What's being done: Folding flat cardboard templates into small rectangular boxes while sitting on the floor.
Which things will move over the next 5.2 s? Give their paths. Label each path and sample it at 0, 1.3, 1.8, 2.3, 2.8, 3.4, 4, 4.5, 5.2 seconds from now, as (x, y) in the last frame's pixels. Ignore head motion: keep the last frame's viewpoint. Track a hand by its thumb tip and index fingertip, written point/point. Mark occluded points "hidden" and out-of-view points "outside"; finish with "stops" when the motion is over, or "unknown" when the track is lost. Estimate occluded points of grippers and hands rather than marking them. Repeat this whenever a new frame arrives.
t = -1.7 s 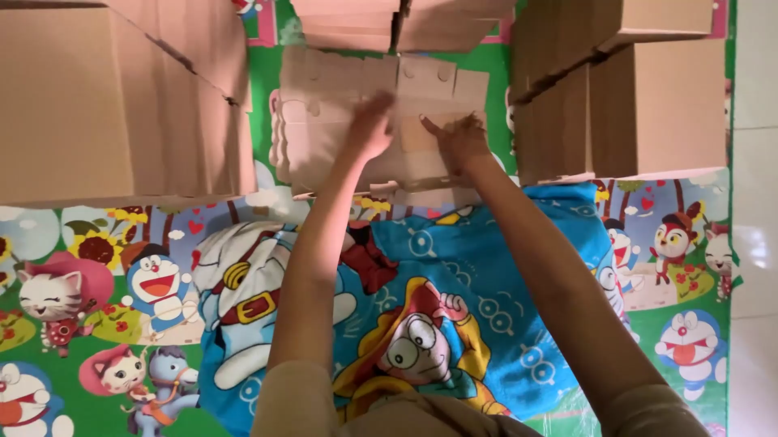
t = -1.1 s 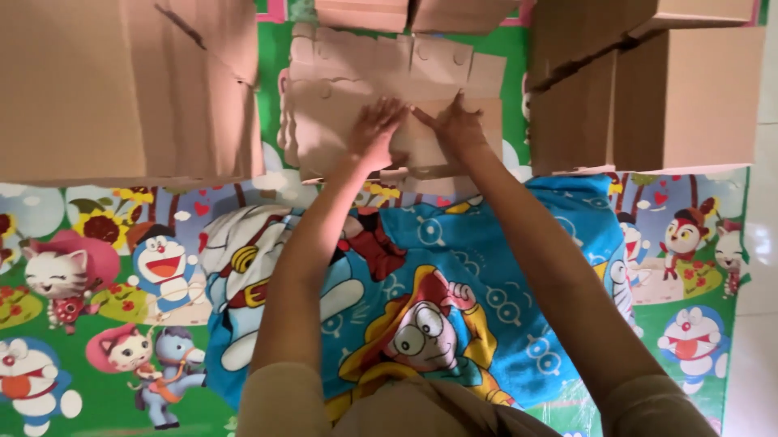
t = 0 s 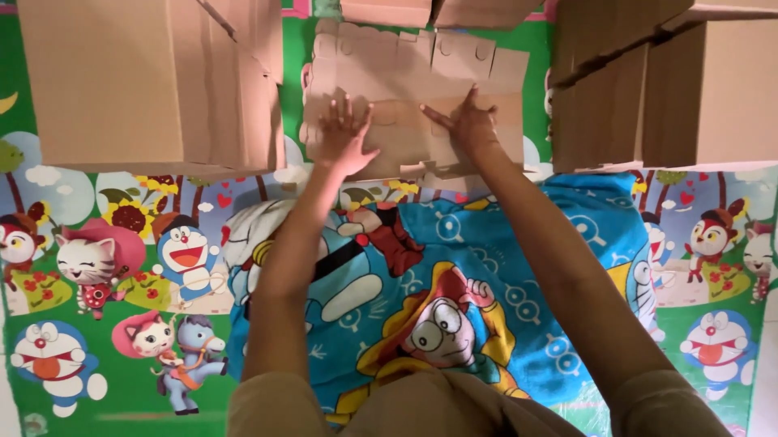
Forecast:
brown cardboard box template: (413, 127) (427, 134) (381, 145) (380, 148) (388, 147) (388, 148) (501, 103) (402, 120) (395, 129)
left hand: (380, 149)/(372, 105) (501, 149)/(501, 149) (403, 183)/(391, 176) (413, 193)/(414, 183) (416, 193)/(413, 180) (433, 205)/(417, 181) (475, 163)/(487, 169) (371, 193)/(390, 184) (419, 206)/(410, 193)
right hand: (459, 121)/(420, 106) (472, 178)/(474, 179) (439, 197)/(439, 193) (426, 194)/(427, 191) (420, 193)/(423, 194) (415, 189)/(427, 189) (555, 167)/(521, 147) (445, 176)/(453, 172) (422, 204)/(424, 207)

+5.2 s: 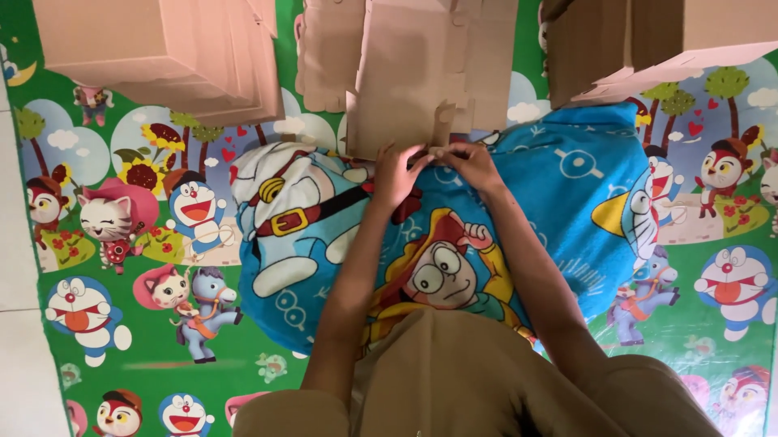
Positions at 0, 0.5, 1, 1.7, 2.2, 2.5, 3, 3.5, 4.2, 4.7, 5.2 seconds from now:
brown cardboard box template: (407, 79) (406, 83) (412, 82) (414, 62) (413, 84) (402, 93) (407, 97) (418, 89) (425, 67) (401, 84) (396, 85)
left hand: (434, 156)/(425, 146) (440, 168)/(429, 146) (438, 159)/(441, 151) (469, 69)/(447, 69) (434, 107)/(438, 104) (439, 120)/(438, 118) (440, 123)/(437, 112) (447, 134)/(447, 120) (385, 132)/(388, 103) (421, 133)/(420, 135) (412, 139)/(407, 134)
right hand: (436, 154)/(439, 158) (437, 160)/(439, 162) (438, 157)/(440, 155) (449, 123)/(448, 114) (458, 119)/(454, 122) (451, 124)/(451, 130) (451, 121)/(453, 128) (446, 116)/(453, 121) (422, 114)/(430, 112) (431, 124)/(438, 136) (458, 140)/(461, 136)

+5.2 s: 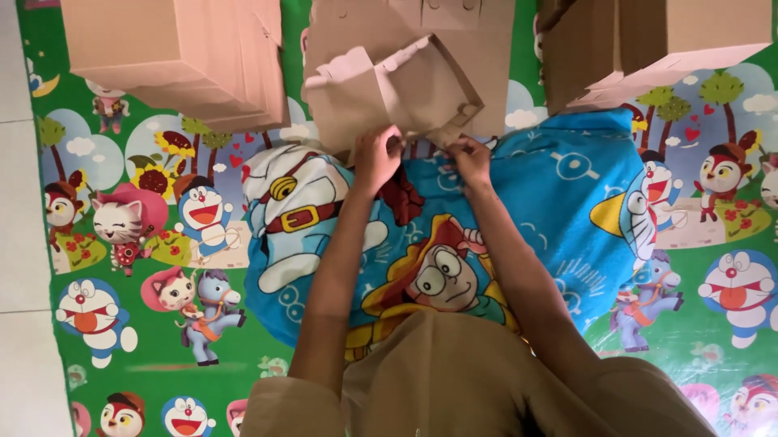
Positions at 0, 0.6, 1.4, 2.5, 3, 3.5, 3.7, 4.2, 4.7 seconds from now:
brown cardboard box template: (389, 95) (399, 92) (409, 92) (410, 91) (444, 67) (440, 66) (443, 58) (424, 65) (412, 75)
left hand: (404, 145)/(400, 141) (421, 135)/(429, 126) (422, 136)/(429, 124) (434, 133)/(445, 124) (390, 126)/(398, 104) (384, 131)/(379, 122) (385, 126)/(383, 119) (416, 145)/(414, 138) (421, 146)/(416, 136)
right hand: (450, 147)/(453, 143) (428, 142)/(433, 143) (431, 139)/(439, 144) (440, 128)/(450, 134) (475, 118)/(480, 131) (398, 129)/(411, 136) (418, 132)/(422, 133) (424, 138)/(428, 139) (423, 148)/(421, 151)

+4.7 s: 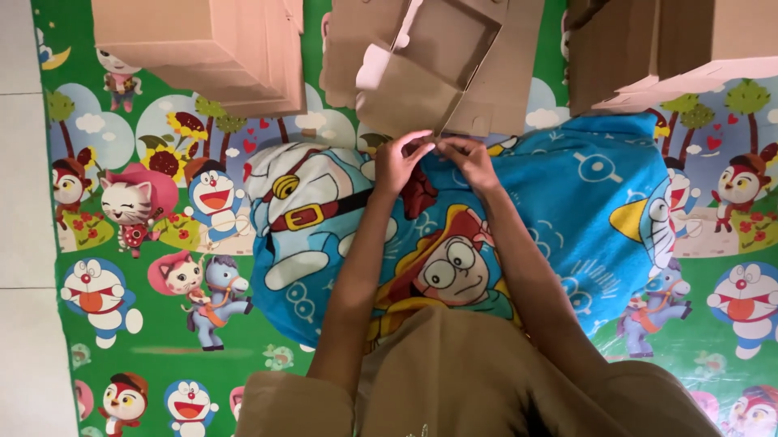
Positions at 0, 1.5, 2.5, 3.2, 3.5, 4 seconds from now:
brown cardboard box template: (432, 67) (448, 73) (424, 101) (413, 103) (409, 107) (418, 101)
left hand: (435, 142)/(431, 131) (507, 77)/(505, 38) (489, 103)/(491, 94) (469, 115)/(460, 104) (468, 121)/(458, 109) (474, 124)/(462, 115)
right hand: (437, 144)/(435, 147) (496, 124)/(487, 133) (494, 105)/(492, 104) (478, 117)/(471, 113) (472, 122)/(472, 116) (460, 124)/(483, 101)

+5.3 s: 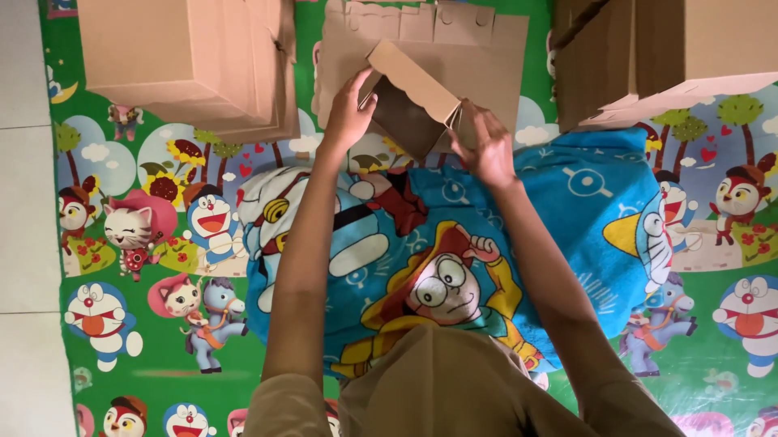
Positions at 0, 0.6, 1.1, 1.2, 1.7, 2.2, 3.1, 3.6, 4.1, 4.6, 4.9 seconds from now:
brown cardboard box template: (413, 100) (419, 105) (432, 112) (431, 105) (429, 120) (421, 137) (415, 137) (415, 136) (420, 137) outside outside
left hand: (373, 98)/(372, 66) (390, 112)/(377, 88) (373, 102)/(380, 119) (374, 112)/(367, 89) (374, 103)/(384, 79) (380, 179)/(362, 109) (386, 154)/(375, 139) (392, 153)/(373, 140) (393, 159)/(373, 136) (357, 141)/(373, 128) (360, 147)/(370, 134)
right hand: (451, 130)/(466, 97) (464, 122)/(469, 91) (478, 104)/(492, 57) (471, 108)/(493, 62) (489, 105)/(485, 70) (451, 201)/(451, 143) (453, 161)/(458, 147) (456, 160)/(461, 142) (466, 163)/(465, 146) outside outside

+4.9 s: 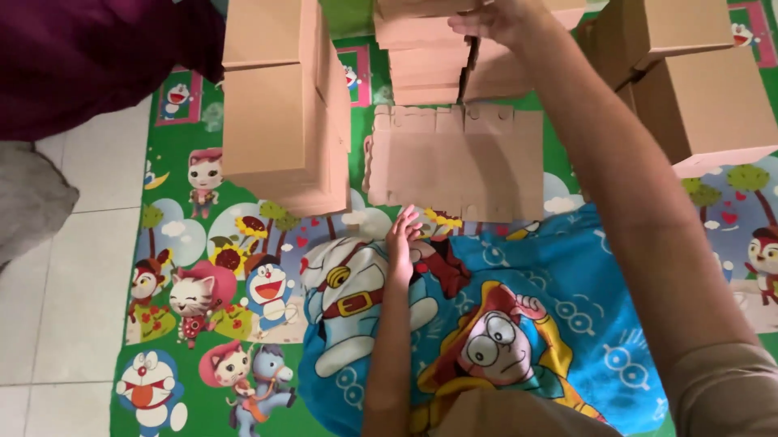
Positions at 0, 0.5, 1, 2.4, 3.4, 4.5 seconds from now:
brown cardboard box template: (455, 164) (455, 164) (455, 164) (432, 183) (438, 181) (419, 201)
left hand: (405, 216)/(412, 206) (412, 215)/(420, 205) (422, 213)/(434, 213) (380, 214)/(357, 194) (500, 263)/(502, 237) (486, 264)/(450, 226)
right hand: outside (490, 35)/(497, 48) (405, 73)/(371, 38) (474, 236)/(482, 216) (488, 196)/(486, 172) (455, 233)/(476, 195)

